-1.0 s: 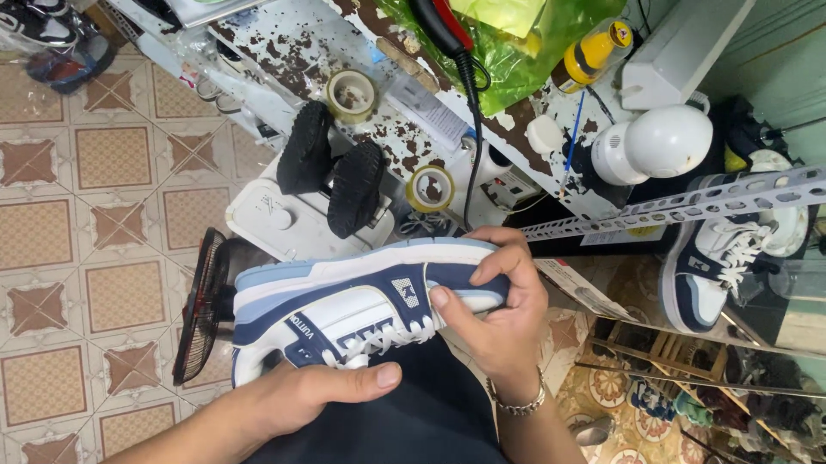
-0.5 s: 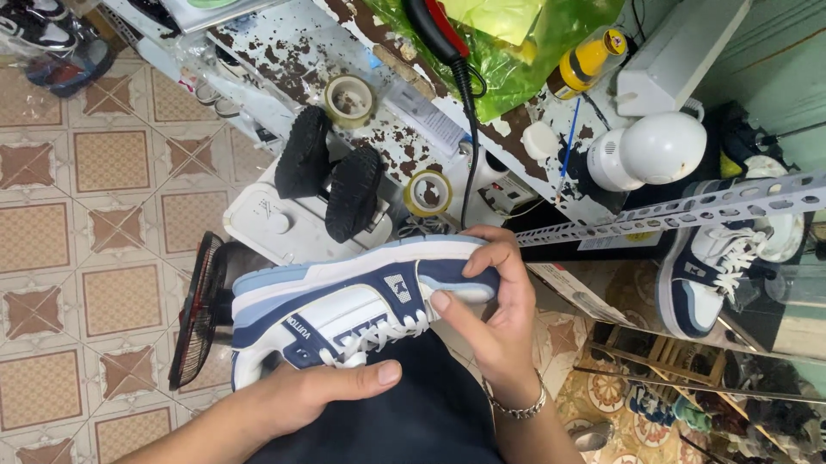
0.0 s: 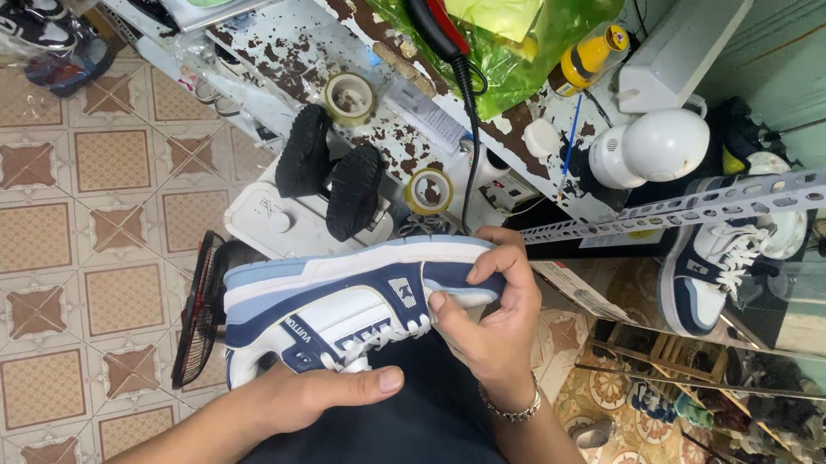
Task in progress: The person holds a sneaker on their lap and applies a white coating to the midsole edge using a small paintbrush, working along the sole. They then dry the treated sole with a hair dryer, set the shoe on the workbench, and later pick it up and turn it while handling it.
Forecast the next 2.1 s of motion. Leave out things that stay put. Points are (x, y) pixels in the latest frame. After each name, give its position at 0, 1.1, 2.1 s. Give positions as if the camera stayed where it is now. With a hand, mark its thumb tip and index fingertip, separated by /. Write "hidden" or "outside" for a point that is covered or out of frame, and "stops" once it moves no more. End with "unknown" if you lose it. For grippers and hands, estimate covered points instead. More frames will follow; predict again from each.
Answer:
left hand: (392, 380)/(412, 324) (377, 354)/(395, 336) (384, 356)/(406, 328)
right hand: (436, 297)/(473, 278) (472, 298)/(477, 281) (436, 297)/(473, 279)

